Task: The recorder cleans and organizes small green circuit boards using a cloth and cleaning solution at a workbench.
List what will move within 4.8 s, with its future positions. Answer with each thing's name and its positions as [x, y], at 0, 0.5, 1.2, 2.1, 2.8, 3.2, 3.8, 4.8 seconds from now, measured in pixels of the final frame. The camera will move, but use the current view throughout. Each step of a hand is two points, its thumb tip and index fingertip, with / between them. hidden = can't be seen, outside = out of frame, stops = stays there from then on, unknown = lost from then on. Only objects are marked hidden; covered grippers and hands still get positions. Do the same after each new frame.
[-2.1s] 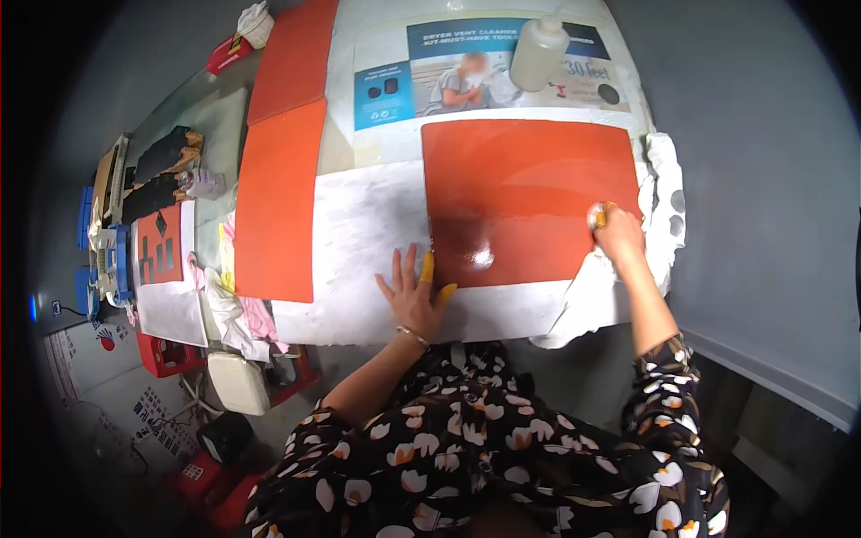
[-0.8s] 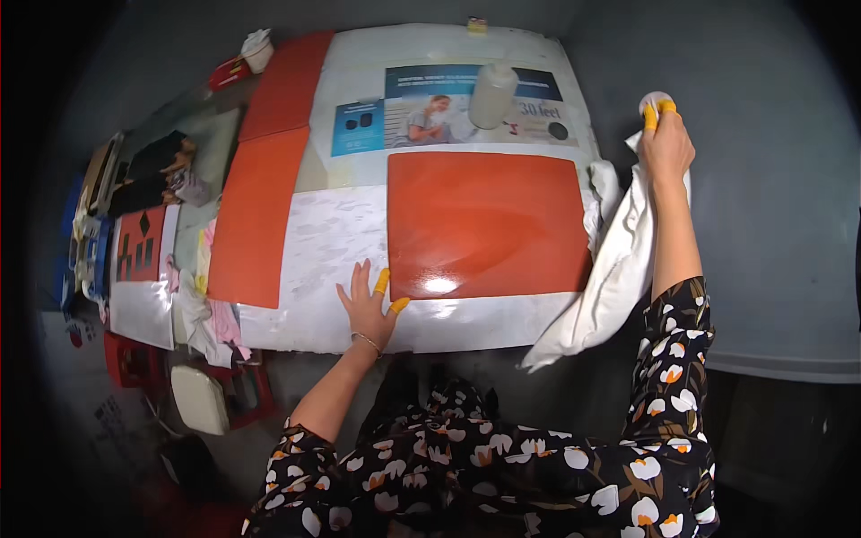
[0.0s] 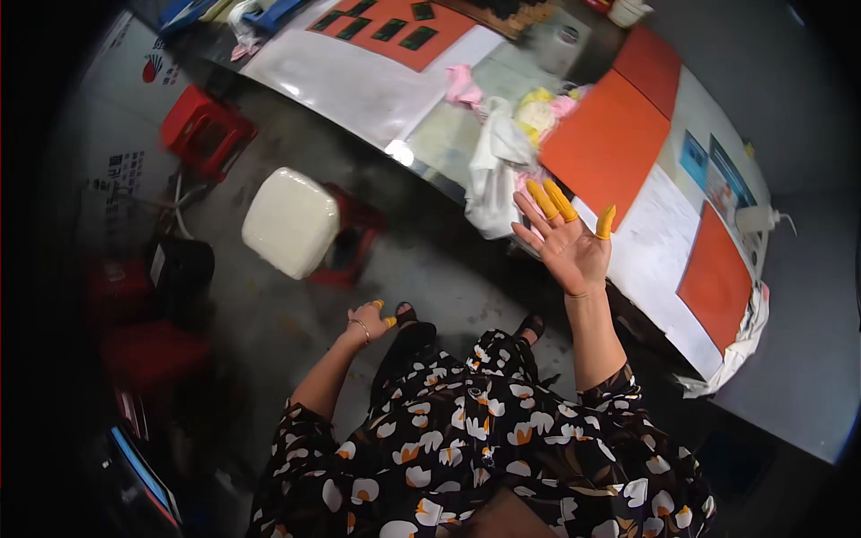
white wiping cloth with round pad: [495, 168] [495, 168] [495, 168] [478, 150] [296, 100] [343, 126] [423, 123] [405, 167]
orange rubber mat: [390, 27] [390, 27] [390, 27] [390, 27] [390, 27] [390, 27] [393, 47] [402, 38]
left hand: [391, 319]/[381, 307] [366, 322]/[366, 320] [419, 89]/[416, 43] [288, 111]/[307, 94] [290, 88]/[299, 86] [312, 112]/[331, 104] [316, 51]/[322, 16] [408, 62]/[438, 33]
right hand: [616, 204]/[546, 183] [493, 110]/[475, 107] [418, 93]/[399, 71] [488, 108]/[506, 100] [287, 100]/[314, 80] [369, 82]/[371, 72] [445, 81]/[449, 83] [429, 128]/[431, 127]

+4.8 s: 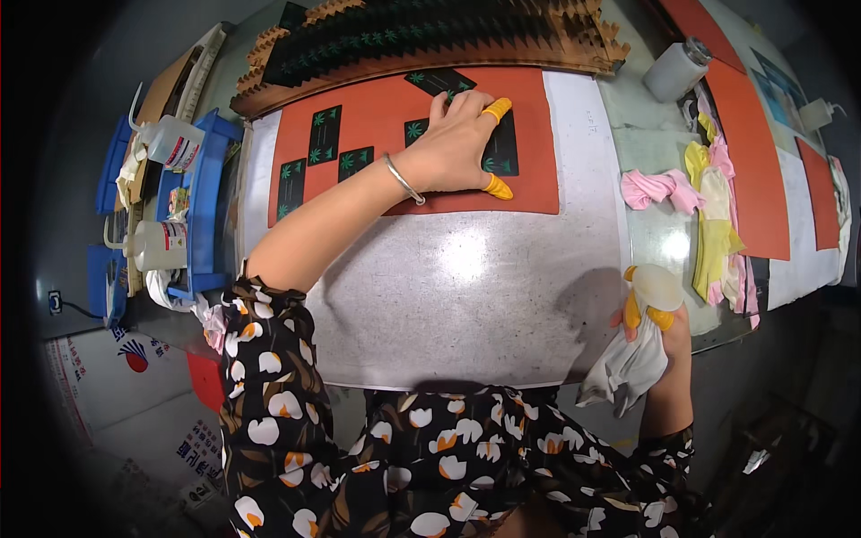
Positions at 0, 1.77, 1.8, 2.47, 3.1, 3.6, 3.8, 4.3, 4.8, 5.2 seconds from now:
black-green circuit board: [502, 145] [526, 276] stops
black-green circuit board: [416, 132] [438, 183] [437, 182] [438, 277] stops
black-green circuit board: [355, 163] [355, 163] [355, 163] [360, 175] [375, 210] [384, 226] [384, 248] [371, 277] [366, 272] [366, 272]
black-green circuit board: [291, 190] [291, 190] [291, 190] [291, 190] [291, 190] [291, 190] [291, 190] [291, 190] [305, 188] [308, 279]
left hand: [496, 185]/[502, 106] [443, 206]/[432, 149] [442, 205]/[429, 149] [365, 221]/[354, 131] [384, 254]/[372, 181] [385, 257]/[395, 199] [380, 270]/[381, 220] [369, 315]/[361, 248] [311, 215]/[302, 145] [326, 310]/[299, 235]
right hand: [654, 301]/[629, 280] [658, 287]/[633, 261] [657, 285]/[632, 261] [658, 291]/[635, 265] [662, 282]/[640, 256] [663, 282]/[641, 257] [664, 278]/[642, 255] [667, 279]/[650, 261] [678, 274]/[653, 251] [680, 275]/[653, 250]

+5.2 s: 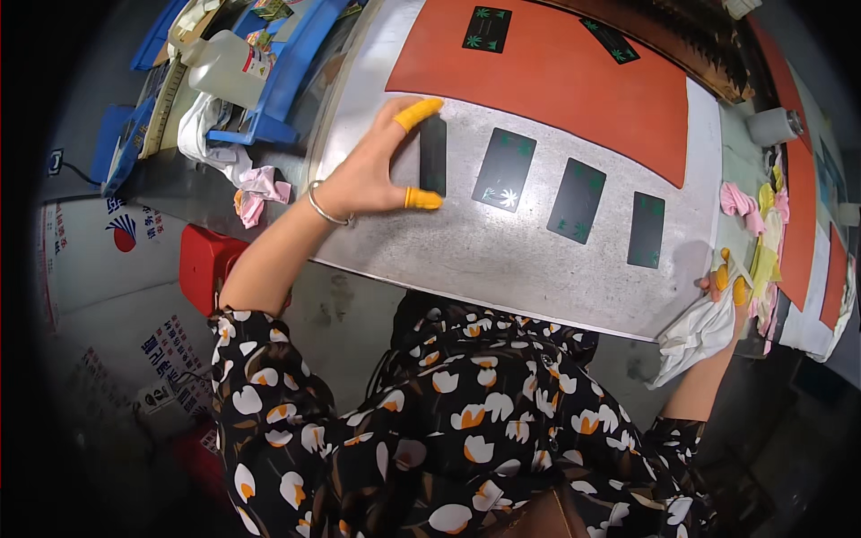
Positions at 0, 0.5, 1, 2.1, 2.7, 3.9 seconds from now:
white wiping cloth with round pad: [700, 330] [707, 269] [709, 260] [484, 313] [425, 55] [280, 32]
orange rubber mat: [545, 74] [546, 78] [557, 74] [574, 73] stops
translucent squeeze bottle: [229, 69] [229, 69] [229, 69] [229, 69] [229, 69] [250, 71]
left hand: [436, 199]/[441, 106] [418, 103]/[426, 60] [440, 96]/[440, 59] [460, 278]/[482, 250] [251, 90]/[201, 92] [265, 75]/[249, 67]
right hand: [743, 279]/[725, 253] [734, 202]/[708, 181] [739, 182]/[712, 168] [480, 286]/[480, 251] outside outside

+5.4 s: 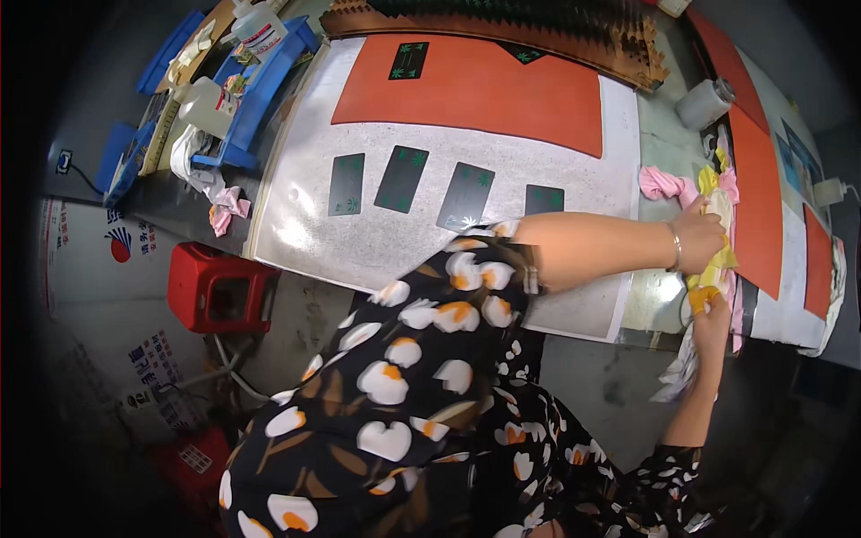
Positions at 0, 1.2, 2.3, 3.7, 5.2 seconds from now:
white wiping cloth with round pad: [686, 350] [652, 309] [646, 312] [566, 317] [446, 248]
black-green circuit board: [409, 61] [395, 74] [325, 192] [309, 191] [309, 191]
left hand: [699, 262]/[705, 255] [394, 101]/[400, 46] [352, 218]/[357, 159] [430, 293]/[438, 251] [386, 274]/[382, 233]
right hand: [695, 298]/[700, 294] [668, 245]/[668, 237] [653, 241]/[656, 234] [525, 264]/[545, 259] [413, 175]/[434, 170]

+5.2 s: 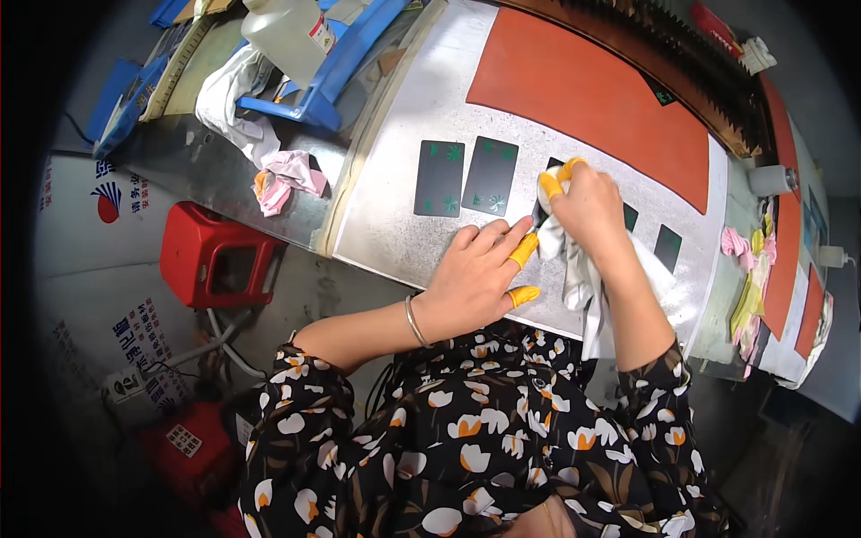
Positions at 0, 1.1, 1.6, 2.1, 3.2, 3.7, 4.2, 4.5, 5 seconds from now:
white wiping cloth with round pad: [576, 269] [534, 285] [490, 223] [546, 280] [672, 371] [741, 238] [718, 214] [708, 200] [753, 370]
black-green circuit board: [666, 249] [666, 249] [666, 249] [666, 249] [677, 297] [666, 299] stops
slotted wooden rack of boards: [666, 56] [666, 56] [666, 56] [666, 56] [666, 56] [666, 56] [637, 32] [636, 23] [695, 56]
left hand: [518, 290]/[525, 246] [438, 267]/[440, 232] [428, 267]/[426, 234] [392, 227]/[383, 194] [661, 329]/[694, 271] [413, 12]/[422, 11] outside outside [663, 113]/[634, 53]
right hand: [555, 185]/[571, 184] [492, 222]/[506, 208] [446, 143]/[462, 138] [435, 264]/[443, 253] [703, 326]/[697, 321] [769, 221]/[761, 207] [760, 197]/[752, 184] [742, 175]/[739, 167] [788, 333]/[775, 343]

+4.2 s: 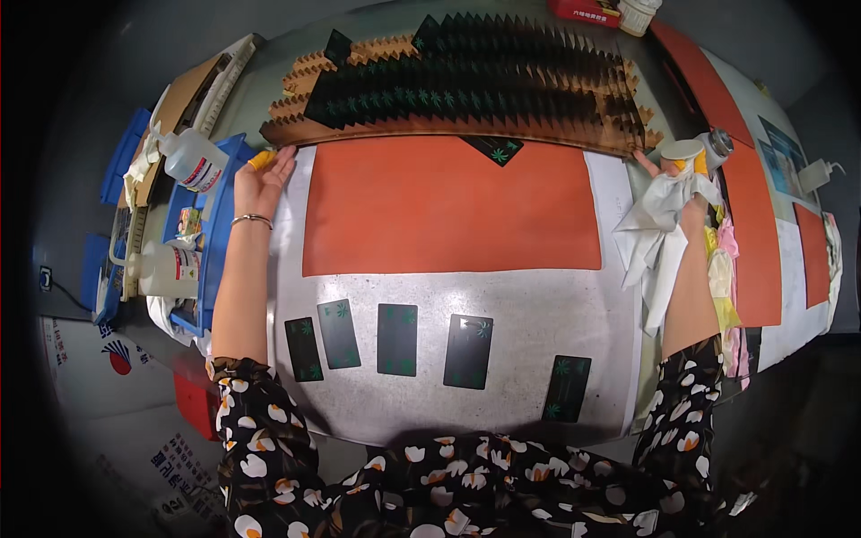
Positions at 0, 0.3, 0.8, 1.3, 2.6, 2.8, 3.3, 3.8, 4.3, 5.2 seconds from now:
white wiping cloth with round pad: [659, 229] [647, 214] [719, 424] [679, 436] [668, 425] [672, 420] [659, 414] [660, 405] [656, 406] [666, 401]
black-green circuit board: [468, 351] [468, 351] [468, 351] [468, 351] [468, 351] [468, 351] [468, 351] [472, 342] [491, 366] [494, 352]
black-green circuit board: [495, 149] [495, 149] [513, 135] [520, 147] [522, 182] [509, 193] [432, 221] stops
slotted wooden rack of boards: [460, 91] [464, 76] [503, 93] [503, 93] [503, 93] [503, 93] [503, 93] [503, 93] [503, 93] hidden
left hand: [266, 152]/[282, 142] [291, 123]/[297, 117] [534, 164]/[478, 111] [531, 163]/[483, 130] [507, 195]/[495, 169] [490, 176]/[487, 181] [448, 354]/[442, 281] [459, 367]/[472, 298] [481, 390]/[510, 332] [403, 362]/[410, 292]
right hand: [704, 183]/[690, 173] [678, 166]/[670, 159] [765, 361]/[745, 383] [720, 393]/[708, 393] [705, 377]/[685, 369] [707, 373]/[690, 368] [701, 360]/[687, 360] [705, 358]/[689, 353] [702, 360]/[690, 355] [710, 350]/[689, 350]

